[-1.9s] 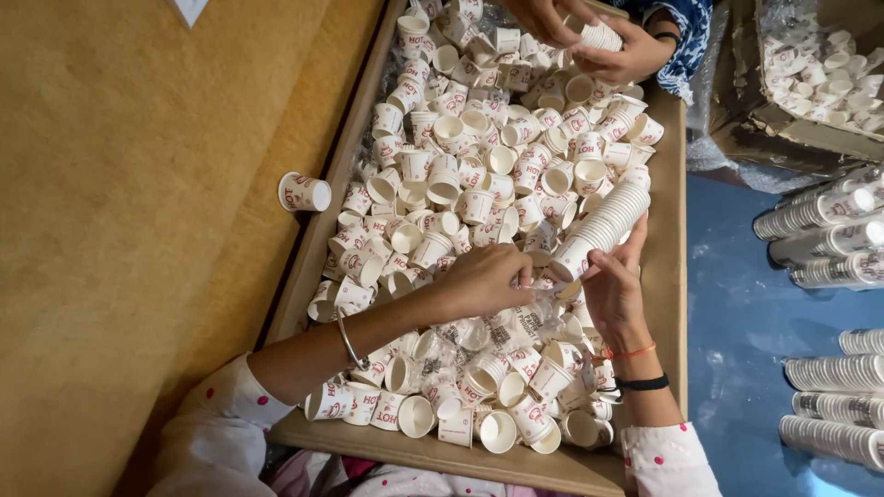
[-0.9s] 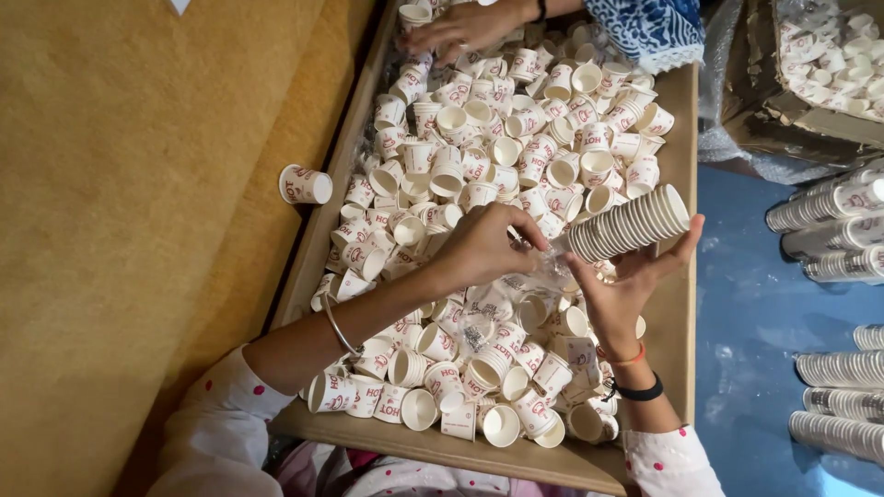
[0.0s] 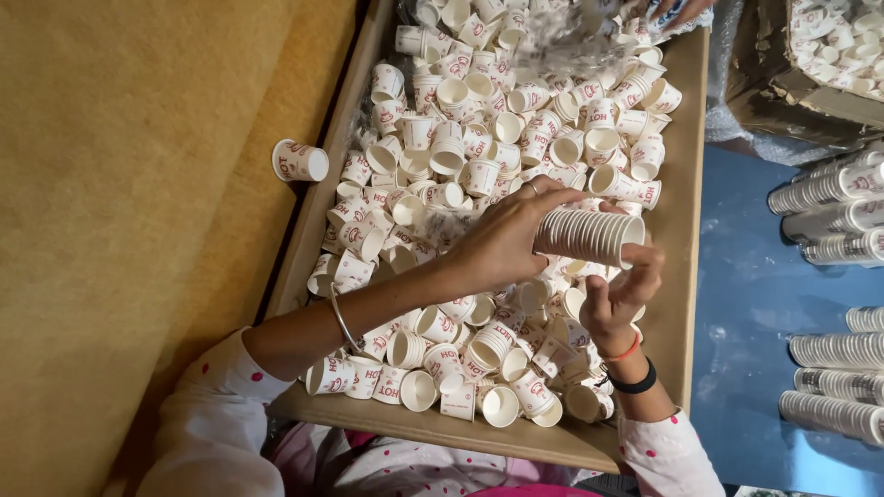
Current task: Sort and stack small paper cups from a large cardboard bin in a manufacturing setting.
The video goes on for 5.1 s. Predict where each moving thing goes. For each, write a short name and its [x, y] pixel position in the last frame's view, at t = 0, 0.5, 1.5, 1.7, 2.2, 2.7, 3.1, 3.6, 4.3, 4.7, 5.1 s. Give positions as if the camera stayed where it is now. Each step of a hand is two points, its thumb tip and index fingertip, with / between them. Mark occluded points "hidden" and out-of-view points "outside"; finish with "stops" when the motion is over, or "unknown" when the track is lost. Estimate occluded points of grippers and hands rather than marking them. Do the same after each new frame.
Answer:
tall stack of white paper cups: [573, 233] [504, 197] [576, 243] [586, 248] [570, 253] [548, 287] [541, 298] [555, 240] [581, 273] [801, 405] [826, 416]
clear printed plastic sleeve: [463, 228] [476, 177] [567, 238] [584, 248] [569, 253] [547, 287] [540, 298] [555, 246] [583, 277] [801, 405] [829, 417]
left hand: [542, 260]/[583, 198] [545, 262]/[608, 214] [603, 301]/[647, 286] [599, 327]/[650, 223] [581, 286]/[598, 205] [584, 294]/[598, 243] [569, 287]/[560, 255] [547, 179]/[542, 190] [548, 203]/[545, 221] [439, 178]/[444, 148] [419, 186]/[424, 170]
right hand: [582, 274]/[632, 240] [522, 273]/[532, 227] [597, 289]/[594, 263] [601, 268]/[602, 259] [610, 259]/[663, 232] [583, 282]/[624, 232] [580, 268]/[638, 244] [535, 268]/[585, 201] [538, 265]/[580, 230] [755, 388]/[806, 403] [772, 392]/[813, 419]

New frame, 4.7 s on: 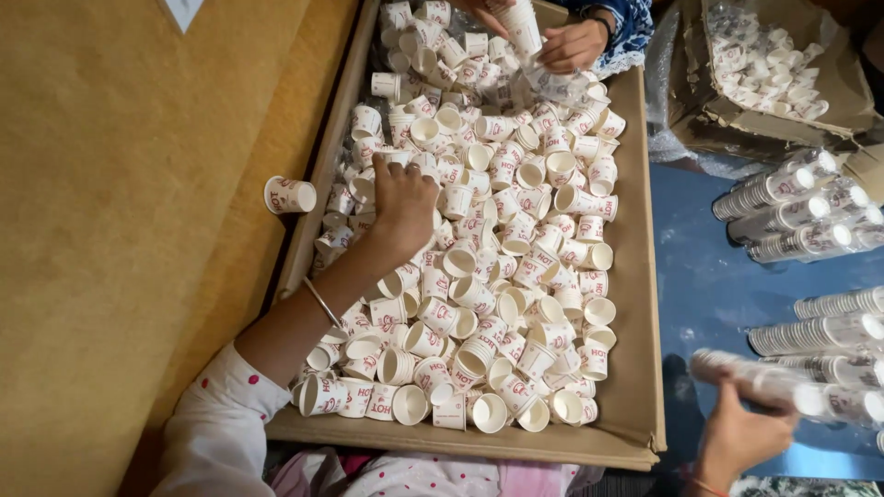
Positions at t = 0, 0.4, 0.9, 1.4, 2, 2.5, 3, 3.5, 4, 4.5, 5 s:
tall stack of white paper cups: [757, 382] [784, 396] [808, 363] [793, 350] stops
clear printed plastic sleeve: [757, 382] [788, 397] [812, 363] [795, 350] stops
tall stack of white paper cups: hidden hidden hidden hidden [431, 218] [489, 225] [455, 210] [495, 238] [483, 234] [472, 253] [473, 256]
short stack of white paper cups: hidden hidden hidden hidden hidden [431, 309] [450, 285] [506, 258] [502, 264] [502, 260] [519, 237]
left hand: [415, 211]/[418, 184] [398, 220]/[401, 206] [398, 242]/[400, 219] [404, 247]/[401, 232] [428, 267]/[415, 232] [475, 246]/[494, 207] [467, 225]/[453, 194] [512, 251]/[505, 252] [504, 242]/[492, 231] [488, 224]/[490, 242] [500, 239]/[484, 255]
right hand: [725, 379]/[771, 387] [744, 384]/[785, 405] [768, 352]/[797, 370] [700, 364]/[719, 367] [461, 319]/[446, 261] [449, 326]/[426, 281] [454, 305]/[446, 269] [499, 256]/[502, 220] [489, 271]/[504, 214] [487, 272]/[507, 230] [530, 246]/[520, 242]

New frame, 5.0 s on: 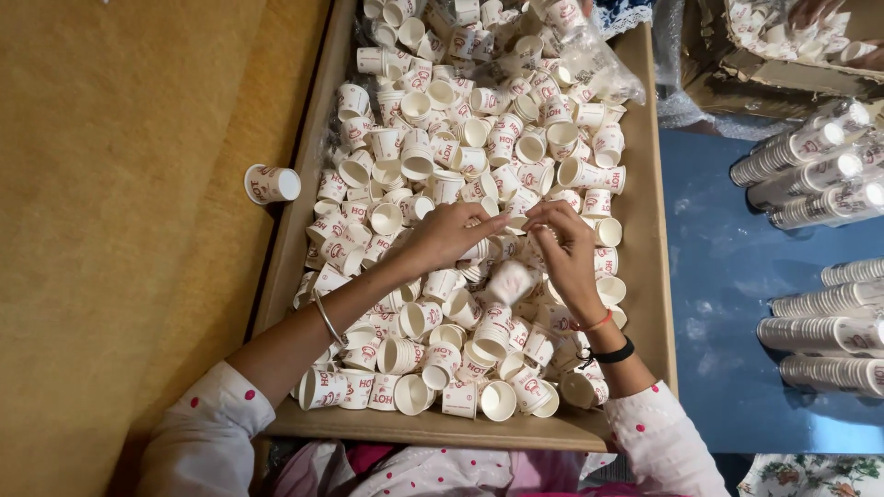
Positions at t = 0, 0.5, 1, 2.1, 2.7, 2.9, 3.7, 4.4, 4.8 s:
tall stack of white paper cups: [477, 243] [490, 238] [499, 228] [484, 207] [479, 201] [478, 187] [485, 203] [489, 228] [482, 220]
short stack of white paper cups: [525, 221] [550, 220] hidden hidden hidden hidden hidden hidden hidden
short stack of white paper cups: hidden hidden hidden [446, 351] [440, 345] [454, 318] [541, 207] [527, 207] [521, 204]
short stack of white paper cups: hidden hidden hidden hidden hidden hidden [563, 230] [527, 249] [553, 234]
left hand: [505, 224]/[488, 241] [518, 242]/[504, 237] [523, 246]/[505, 215] [513, 219]/[493, 207] [508, 214]/[487, 207] [507, 190]/[491, 181] [512, 217]/[502, 185] [510, 251]/[497, 211] [507, 242]/[493, 200]
right hand: [538, 230]/[526, 226] [578, 208]/[569, 181] [515, 244]/[516, 199] [482, 354]/[437, 310] [469, 352]/[441, 311] [467, 338]/[455, 302] [535, 228]/[547, 195] [509, 249]/[519, 196] [537, 223]/[541, 198]

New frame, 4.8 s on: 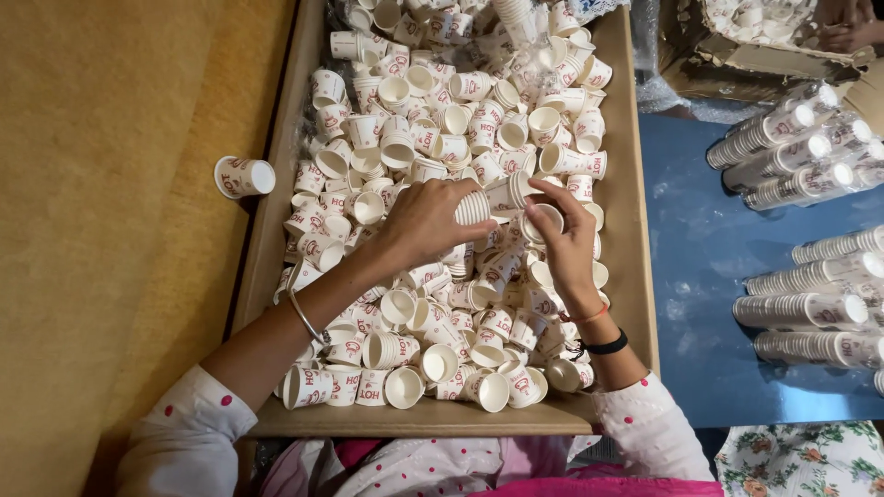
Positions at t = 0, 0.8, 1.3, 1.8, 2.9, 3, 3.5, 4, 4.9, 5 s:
tall stack of white paper cups: [470, 208] [487, 202] [496, 217] [482, 256] [490, 240] [488, 243] [497, 231] [503, 219] [518, 209] [519, 208]
left hand: [495, 230]/[480, 188] [515, 223]/[497, 186] [515, 238]/[505, 198] [524, 240]/[526, 229] [506, 215]/[491, 239] [511, 227]/[502, 234] [513, 234]/[512, 210] [522, 226]/[501, 173] [340, 175]/[324, 151] [374, 185]/[365, 169]
right hand: [525, 211]/[529, 185] [551, 204]/[525, 199] [572, 192]/[550, 175] [517, 213]/[510, 169] [564, 216]/[568, 199] [560, 216]/[564, 202] [553, 199]/[543, 188] [470, 270]/[545, 166] [492, 245]/[574, 153] [496, 242]/[576, 153]

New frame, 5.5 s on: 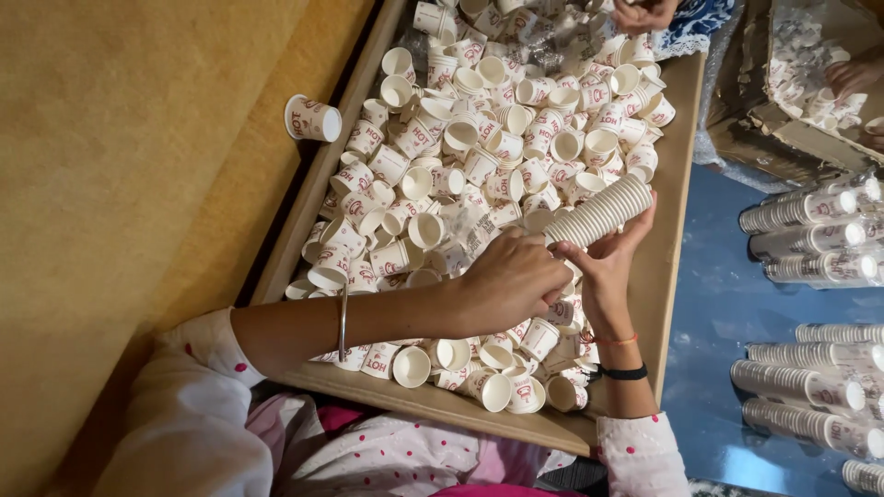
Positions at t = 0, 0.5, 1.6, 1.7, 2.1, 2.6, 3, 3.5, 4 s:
tall stack of white paper cups: [591, 218] [601, 218] [640, 226] [641, 232] [612, 256] [613, 255] [602, 250] [569, 241] [526, 218]
clear printed plastic sleeve: [477, 228] [459, 245] [473, 192] [471, 193] [490, 186] [504, 179] [515, 181] [510, 166] [522, 199]
left hand: [543, 304]/[539, 299] [464, 346]/[475, 336] [502, 250]/[505, 264] [490, 249]/[497, 263] [504, 233]/[544, 213] [502, 244]/[545, 230] [527, 253]/[575, 219] [516, 233]/[572, 198] [538, 274]/[591, 239]
right hand: [558, 244]/[652, 187] [574, 240]/[661, 196] [600, 240]/[715, 232] [596, 241]/[721, 237] [557, 268]/[705, 281] [557, 269]/[705, 280] [549, 265]/[677, 264] [554, 261]/[588, 250] [532, 276]/[536, 262]

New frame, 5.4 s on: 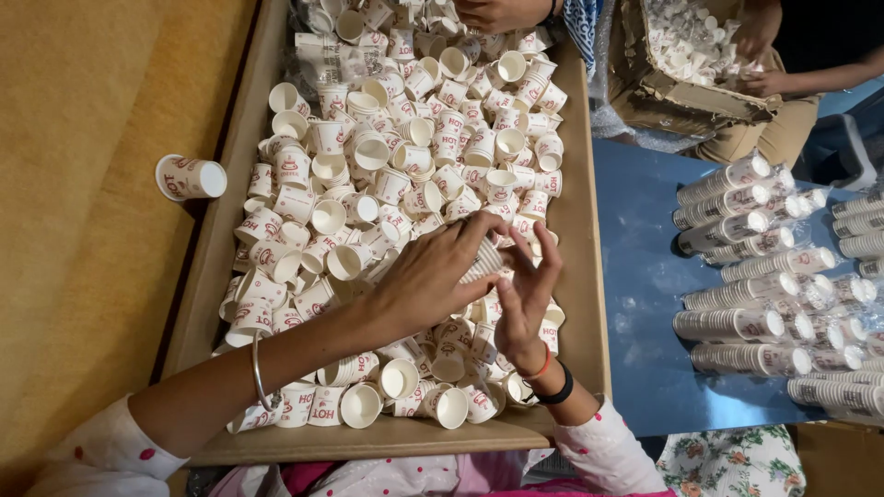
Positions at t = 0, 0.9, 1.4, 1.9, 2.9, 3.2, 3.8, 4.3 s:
tall stack of white paper cups: [459, 265] [486, 294] outside [727, 336] [735, 319] [694, 310] [694, 310] hidden
clear printed plastic sleeve: [456, 266] [487, 304] outside [732, 336] [740, 318] [695, 310] [695, 310] hidden
left hand: [497, 278]/[500, 226] [470, 218]/[465, 246] [468, 212]/[483, 229] [474, 219]/[484, 226] [477, 222]/[488, 233] [475, 210]/[485, 223] [454, 195]/[465, 206] [426, 175]/[421, 183]
right hand: [505, 271]/[540, 227] [454, 274]/[475, 261] [719, 302]/[761, 301] [657, 339]/[688, 357] [659, 320]/[693, 323] [645, 344]/[690, 345] [286, 422]/[266, 400] [382, 326]/[358, 293]

